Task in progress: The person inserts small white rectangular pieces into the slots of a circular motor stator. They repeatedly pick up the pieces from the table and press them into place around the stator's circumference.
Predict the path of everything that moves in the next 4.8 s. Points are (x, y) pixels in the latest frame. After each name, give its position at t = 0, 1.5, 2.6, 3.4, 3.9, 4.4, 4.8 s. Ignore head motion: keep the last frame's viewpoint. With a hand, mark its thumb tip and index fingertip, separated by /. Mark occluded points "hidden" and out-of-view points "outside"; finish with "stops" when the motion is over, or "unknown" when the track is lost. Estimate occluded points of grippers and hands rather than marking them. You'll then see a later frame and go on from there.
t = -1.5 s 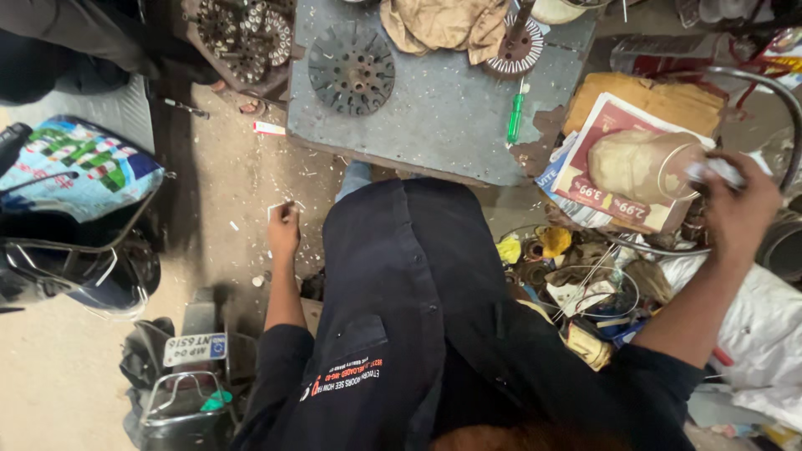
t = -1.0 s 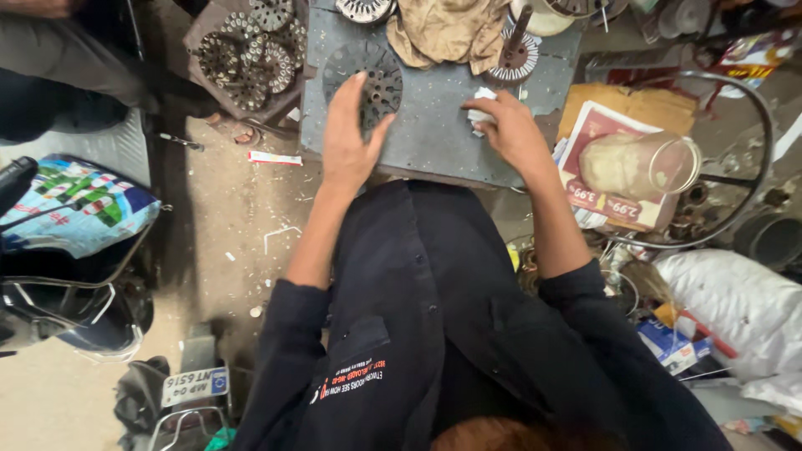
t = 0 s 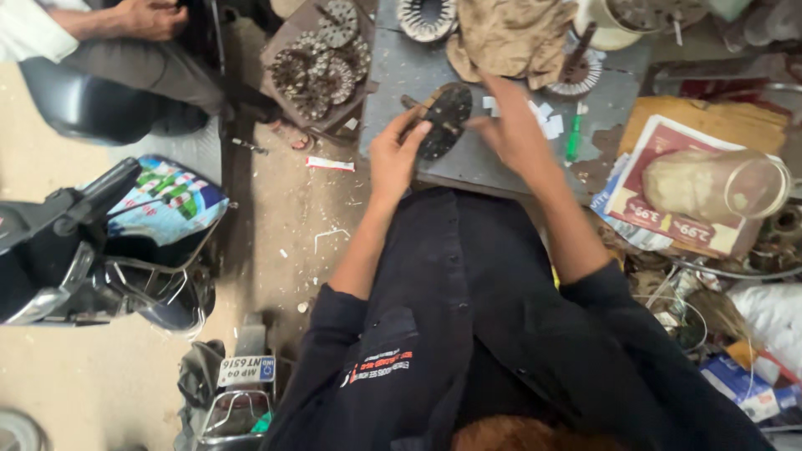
dark round slotted stator with shaft: (444, 120) (433, 106) (420, 111) (420, 133) (423, 135) (413, 108) (419, 109)
small white paper piece: hidden (432, 144) (419, 107) hidden hidden hidden hidden
small white paper piece: hidden hidden hidden hidden (446, 125) (439, 92) (426, 85)
left hand: (424, 128)/(417, 112) (425, 146)/(423, 141) (408, 110)/(409, 96) (434, 130)/(403, 104) (444, 137)/(439, 119) (406, 105)/(396, 92) (410, 102)/(414, 83)
right hand: (469, 124)/(481, 69) (444, 143)/(442, 130) (428, 104)/(429, 96) (483, 106)/(488, 93) (455, 127)/(454, 114) (444, 99)/(444, 83) (432, 86)/(436, 79)

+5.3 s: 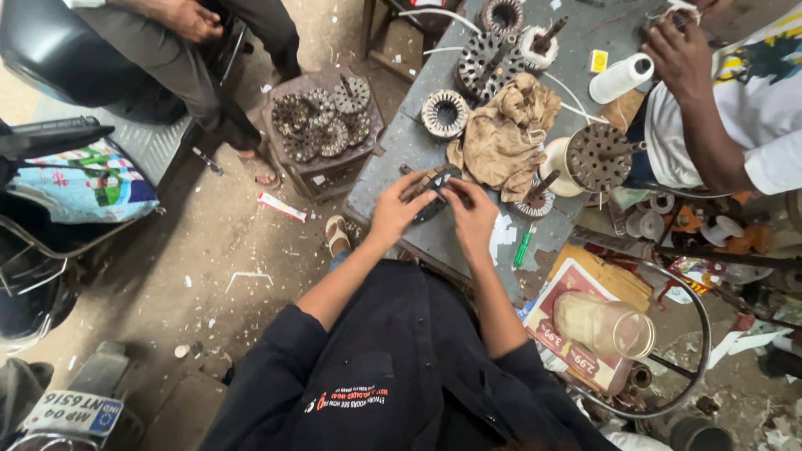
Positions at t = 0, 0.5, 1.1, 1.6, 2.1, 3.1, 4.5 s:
dark round slotted stator with shaft: (434, 194) (428, 196) (430, 199) (442, 194) (440, 194) (437, 199) (449, 206)
small white paper piece: hidden hidden (456, 236) (469, 202) (457, 207) (436, 191) hidden
left hand: (428, 191)/(426, 173) (433, 188)/(421, 174) (433, 189)/(421, 172) (458, 204)/(458, 195) (455, 209)/(448, 200) (428, 190)/(428, 182) (450, 201)/(444, 179)
right hand: (449, 192)/(454, 182) (458, 243)/(455, 225) (455, 239)/(457, 226) (468, 207)/(479, 192) (460, 205)/(460, 196) (444, 195)/(447, 190) (472, 240)/(474, 233)

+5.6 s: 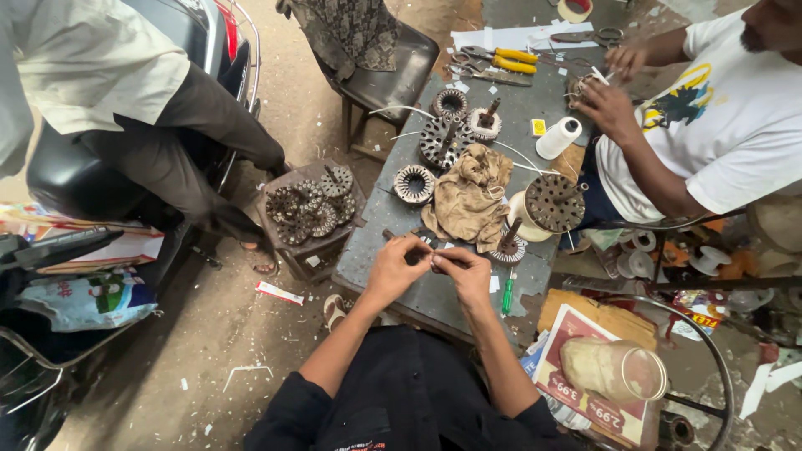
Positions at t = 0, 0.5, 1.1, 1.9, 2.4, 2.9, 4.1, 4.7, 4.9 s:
dark round slotted stator with shaft: (420, 252) (415, 257) (403, 254) (406, 251) (414, 251) (424, 254) (425, 244) (428, 242) (423, 248)
small white paper piece: (434, 259) (428, 256) (426, 255) (404, 240) (412, 242) hidden hidden hidden hidden
small white paper piece: hidden hidden hidden hidden hidden (454, 251) (443, 285) (429, 254) (426, 251)
left hand: (430, 258)/(426, 252) (424, 253)/(422, 248) (391, 258)/(391, 241) (399, 249)/(407, 239) (402, 248)/(408, 239) (420, 251)/(417, 233) (427, 244)/(424, 222) (425, 253)/(424, 247) (424, 245)/(424, 242)
right hand: (436, 257)/(436, 249) (430, 261)/(430, 249) (426, 262)/(433, 254) (410, 246)/(415, 242) (415, 249)/(420, 246) (453, 258)/(459, 252) (448, 289)/(450, 280) (432, 259)/(435, 251) (431, 255)/(434, 243)

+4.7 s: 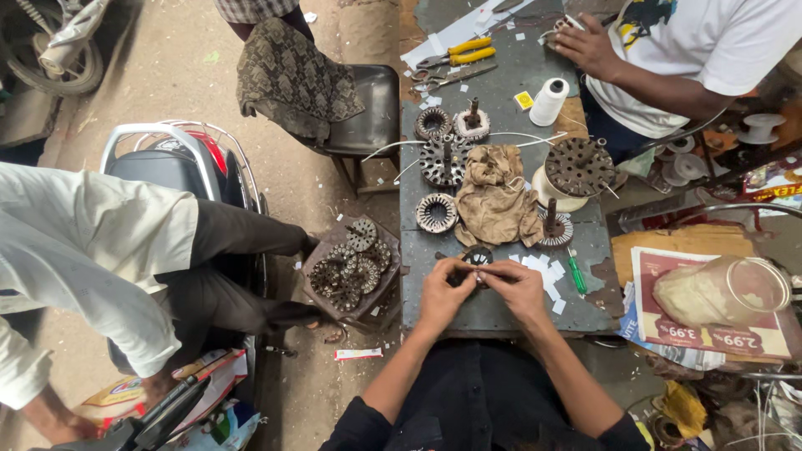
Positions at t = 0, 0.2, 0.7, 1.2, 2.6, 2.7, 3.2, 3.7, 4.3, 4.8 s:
dark round slotted stator with shaft: (471, 266) (469, 274) (474, 283) (473, 285) (472, 269) (471, 269) (465, 275) (471, 285) (476, 283) (469, 288)
left hand: (474, 277)/(470, 271) (469, 271)/(467, 267) (461, 285)/(456, 268) (458, 284)/(456, 274) (469, 274)/(466, 265) (468, 276)/(465, 266) (460, 273)/(457, 266) (455, 285)/(451, 268) stops
right hand: (483, 278)/(482, 269) (480, 277)/(477, 265) (494, 280)/(495, 272) (472, 287)/(476, 273) (481, 278)/(480, 271) (477, 281)/(475, 273) (470, 281)/(468, 270) (487, 280)/(490, 273) (475, 283)/(479, 275) (527, 282)/(530, 276)

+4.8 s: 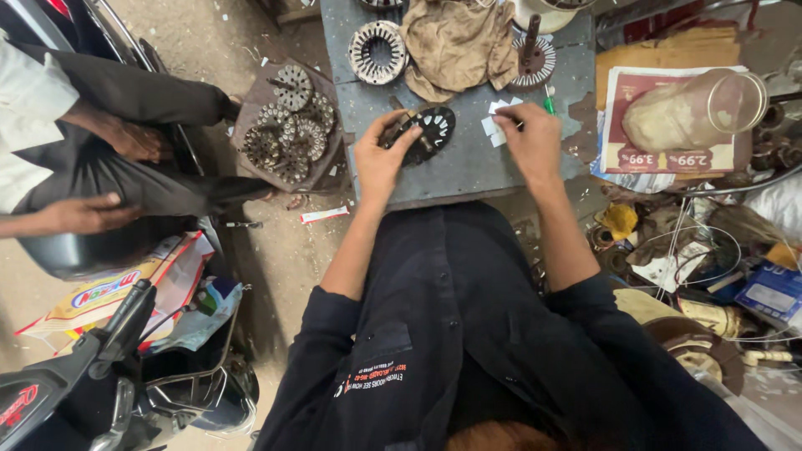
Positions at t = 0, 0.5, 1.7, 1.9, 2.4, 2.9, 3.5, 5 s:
dark round slotted stator with shaft: (426, 135) (427, 126) (424, 123) (423, 117) (422, 117) (425, 118) (433, 113) (430, 108)
small white paper piece: hidden hidden (445, 104) (425, 117) (416, 112) hidden hidden hidden
small white paper piece: hidden hidden hidden hidden hidden (513, 93) (487, 132) (456, 86)
left hand: (414, 129)/(405, 113) (421, 115)/(403, 97) (411, 116)/(405, 93) (404, 111)/(404, 96) (405, 108)/(408, 97) (418, 115)/(410, 97) (427, 107)/(411, 89) (413, 101)/(408, 78)
right hand: (495, 118)/(499, 109) (478, 125)/(478, 115) (446, 111)/(452, 96) (431, 119)/(433, 110) (421, 115)/(425, 104) (512, 108)/(512, 99) (493, 133)/(493, 121) (460, 93)/(465, 82)

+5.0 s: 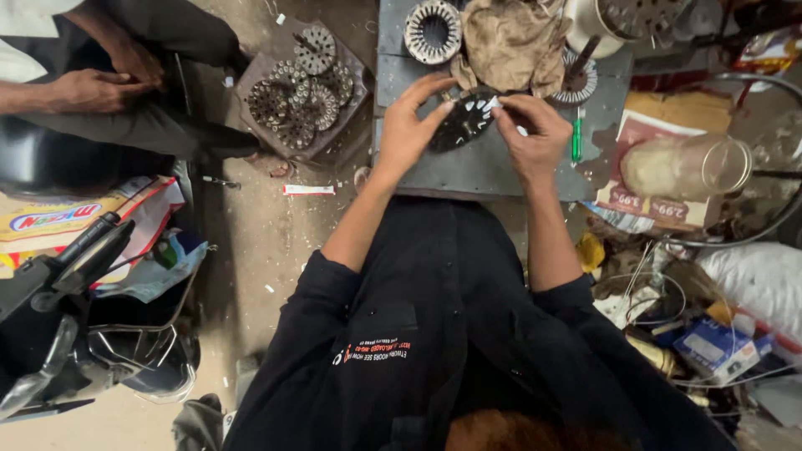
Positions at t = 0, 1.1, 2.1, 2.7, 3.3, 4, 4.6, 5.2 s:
small white paper piece: hidden hidden (482, 201) (480, 172) (478, 139) (467, 161) (451, 104) hidden
left hand: (448, 108)/(447, 85) (452, 115)/(450, 97) (467, 118)/(460, 99) (466, 116)/(456, 95) (475, 138)/(474, 131) (461, 153)/(458, 151) (440, 110)/(445, 100) (443, 119)/(444, 101)
right hand: (495, 111)/(503, 102) (524, 114)/(527, 106) (489, 214)/(481, 201) (488, 215)/(481, 204) (483, 145)/(484, 134) (473, 170)/(477, 154) (453, 116)/(462, 109) (501, 116)/(503, 109)

